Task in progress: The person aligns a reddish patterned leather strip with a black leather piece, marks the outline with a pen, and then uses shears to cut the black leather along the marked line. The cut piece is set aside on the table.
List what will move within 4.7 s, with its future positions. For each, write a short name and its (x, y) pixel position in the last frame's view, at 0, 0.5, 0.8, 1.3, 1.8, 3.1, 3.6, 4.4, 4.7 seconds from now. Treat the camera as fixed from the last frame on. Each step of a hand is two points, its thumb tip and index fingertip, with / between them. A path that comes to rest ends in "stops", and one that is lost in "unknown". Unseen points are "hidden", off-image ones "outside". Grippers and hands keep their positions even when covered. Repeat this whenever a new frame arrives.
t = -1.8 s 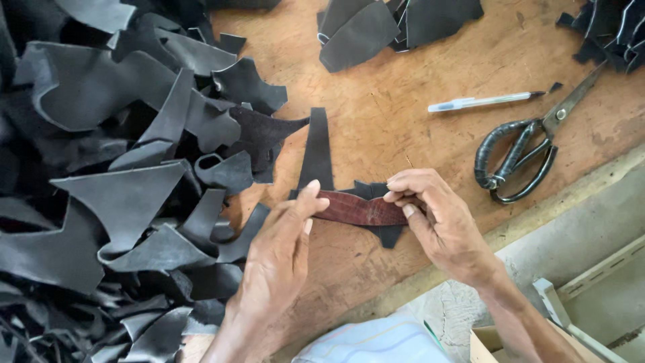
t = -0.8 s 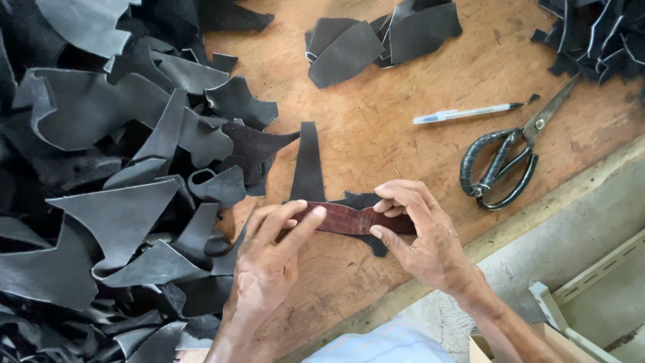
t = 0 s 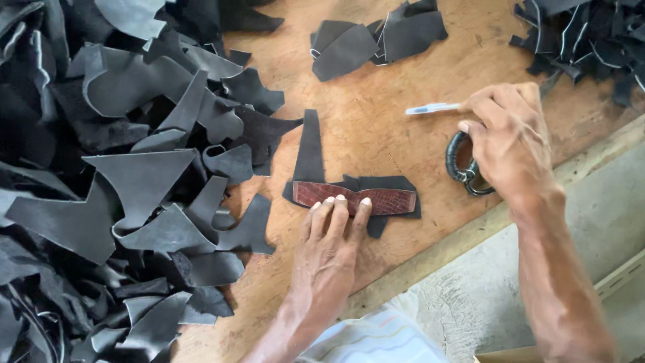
white and blue pen: (456, 106) (450, 93) (416, 102) (373, 144) (329, 168) (341, 147) (350, 154) (409, 176) (356, 163)
left hand: (344, 244)/(362, 199) (375, 245)/(369, 200) (381, 248)/(372, 204) (392, 246)/(381, 202) (398, 241)/(389, 204) (397, 240)/(385, 198) (394, 242)/(383, 199) stops
right hand: (467, 121)/(461, 110) (460, 87)/(461, 89) (424, 123)/(425, 118) (334, 174)/(336, 169) (314, 189)/(315, 181) (317, 166)/(316, 161) (332, 168)/(329, 166) (380, 188)/(378, 180) (338, 173)/(334, 170)

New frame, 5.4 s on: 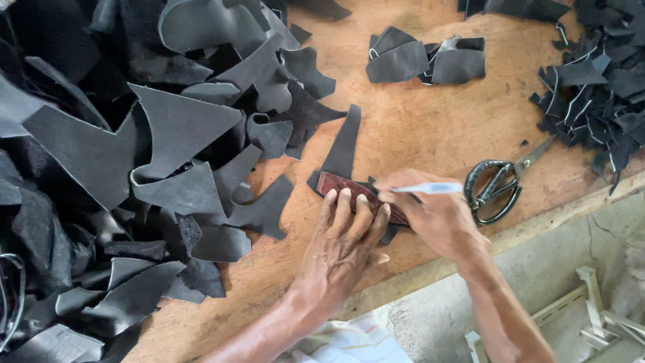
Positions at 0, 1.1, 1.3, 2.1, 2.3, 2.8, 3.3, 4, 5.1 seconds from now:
white and blue pen: (419, 189) (383, 169) (425, 192) (432, 196) (427, 198) (427, 195) (431, 202) (453, 212) (423, 200)
right hand: (391, 192)/(385, 186) (358, 175)/(354, 170) (386, 197)/(386, 187) (393, 201)/(392, 192) (391, 203)/(390, 195) (388, 204)/(388, 194) (397, 205)/(398, 196) (416, 211)/(416, 201) (389, 203)/(390, 195)

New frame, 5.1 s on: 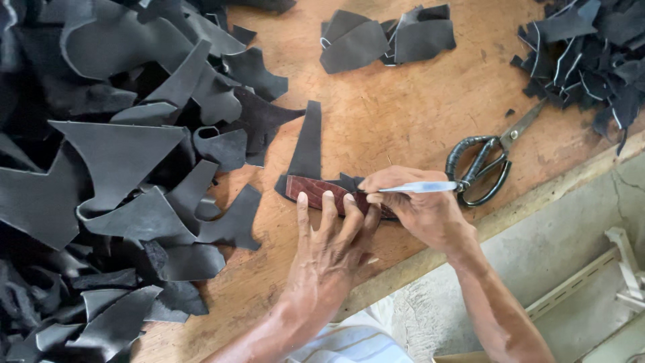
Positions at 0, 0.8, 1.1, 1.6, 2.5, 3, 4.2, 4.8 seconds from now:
reddish patterned leather strip: (345, 199) (341, 198) (338, 195) (342, 196) (371, 202) stops
white and blue pen: (407, 188) (462, 202) (454, 206) (450, 201) (440, 216) (423, 218) (459, 213) (449, 216)
left hand: (378, 259)/(375, 200) (361, 245)/(367, 203) (338, 237)/(368, 199) (348, 220)/(366, 202) (340, 203)/(367, 194) (346, 199)/(371, 195) stops
right hand: (373, 195)/(372, 187) (422, 205)/(423, 198) (414, 213)/(417, 204) (414, 208)/(415, 199) (404, 218)/(409, 209) (384, 222)/(387, 213) (420, 221)/(418, 212) (420, 219)/(414, 210)

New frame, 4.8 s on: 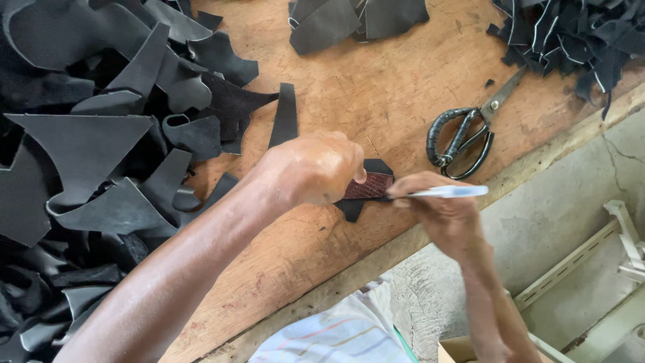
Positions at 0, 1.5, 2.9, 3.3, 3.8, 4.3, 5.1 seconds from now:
reddish patterned leather strip: (363, 187) (381, 180) (347, 186) (379, 180) (363, 179) (367, 184) (316, 177)
white and blue pen: (436, 193) (338, 212) (409, 207) (347, 206) (371, 207) (440, 206) (386, 158)
left hand: (330, 183)/(359, 177) (358, 170)/(358, 169) (344, 177)/(375, 184) (354, 172)/(358, 172) (353, 171)/(350, 174) (350, 182)/(353, 185) (377, 236)/(366, 191)
right hand: (408, 199)/(401, 189) (316, 197)/(312, 190) (371, 202)/(365, 194) (319, 195)/(313, 188) (339, 200)/(334, 192) (398, 202)/(397, 193) (338, 175)/(333, 169)

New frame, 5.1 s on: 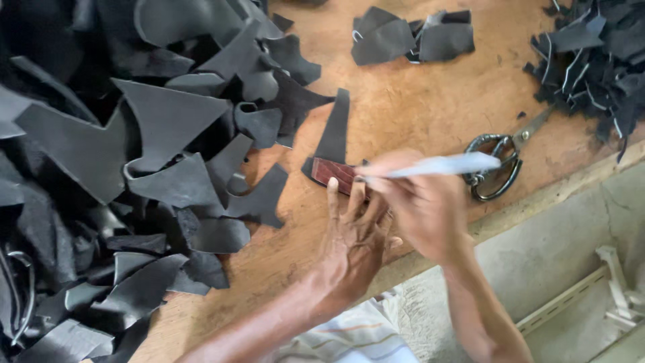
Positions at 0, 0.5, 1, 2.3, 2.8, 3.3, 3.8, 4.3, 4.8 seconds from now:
reddish patterned leather strip: (351, 180) (358, 182) (365, 185) (427, 138) stops
white and blue pen: (428, 168) (342, 151) (428, 148) (399, 98) stops
black-handled shears: (509, 151) (509, 151) (509, 151) (509, 151) (509, 151) (509, 151) (501, 155) (494, 245) (419, 240)
small black leather piece: (410, 181) (410, 181) (410, 181) (410, 181) (410, 181) (410, 181) (405, 193) (410, 157) (397, 132)
left hand: (397, 246)/(391, 201) (391, 243)/(396, 203) (387, 236)/(394, 188) (326, 262)/(333, 246) (332, 255)/(340, 246) (335, 233)/(334, 211) (383, 201)/(393, 173) (403, 166)/(391, 139) (400, 157)/(394, 128)
right hand: (376, 180)/(372, 174) (332, 168)/(326, 162) (417, 157)/(429, 154) (404, 126)/(411, 101) (366, 189)/(371, 166) (468, 167)/(482, 157) (477, 182)/(511, 175) (466, 269)/(460, 250) (399, 263)/(401, 235)

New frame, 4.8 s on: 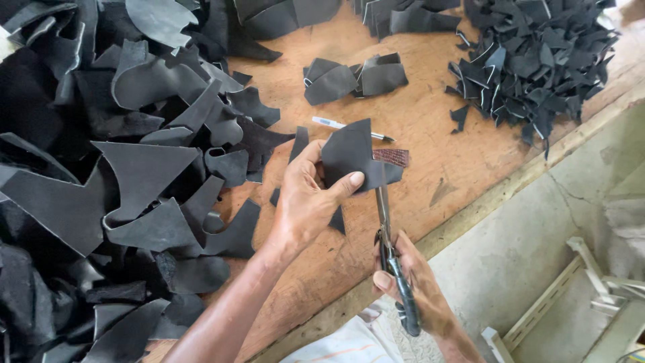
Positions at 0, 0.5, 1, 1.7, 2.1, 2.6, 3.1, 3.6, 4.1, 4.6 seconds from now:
black-handled shears: (390, 252) (386, 246) (402, 231) (385, 248) (382, 248) (379, 249) (395, 243) (391, 249) (380, 248) (378, 242)
small black leather piece: (352, 158) (347, 158) (335, 156) (328, 165) (325, 167) (327, 163) (339, 161) (339, 155) stops
left hand: (360, 180)/(352, 155) (358, 178)/(350, 152) (328, 162)/(325, 156) (333, 168)/(324, 158) (335, 172)/(327, 162) (333, 171)/(330, 153) (346, 173)/(341, 155) (343, 168)/(342, 148) stops
right hand: (375, 277)/(376, 252) (373, 264)/(378, 262) (380, 252)/(387, 237) (374, 278)/(374, 259) (369, 271)/(376, 265) (366, 268)/(373, 270) (374, 267)/(380, 257) (378, 279)/(381, 266) (368, 275)/(373, 261) (364, 265)/(371, 255)

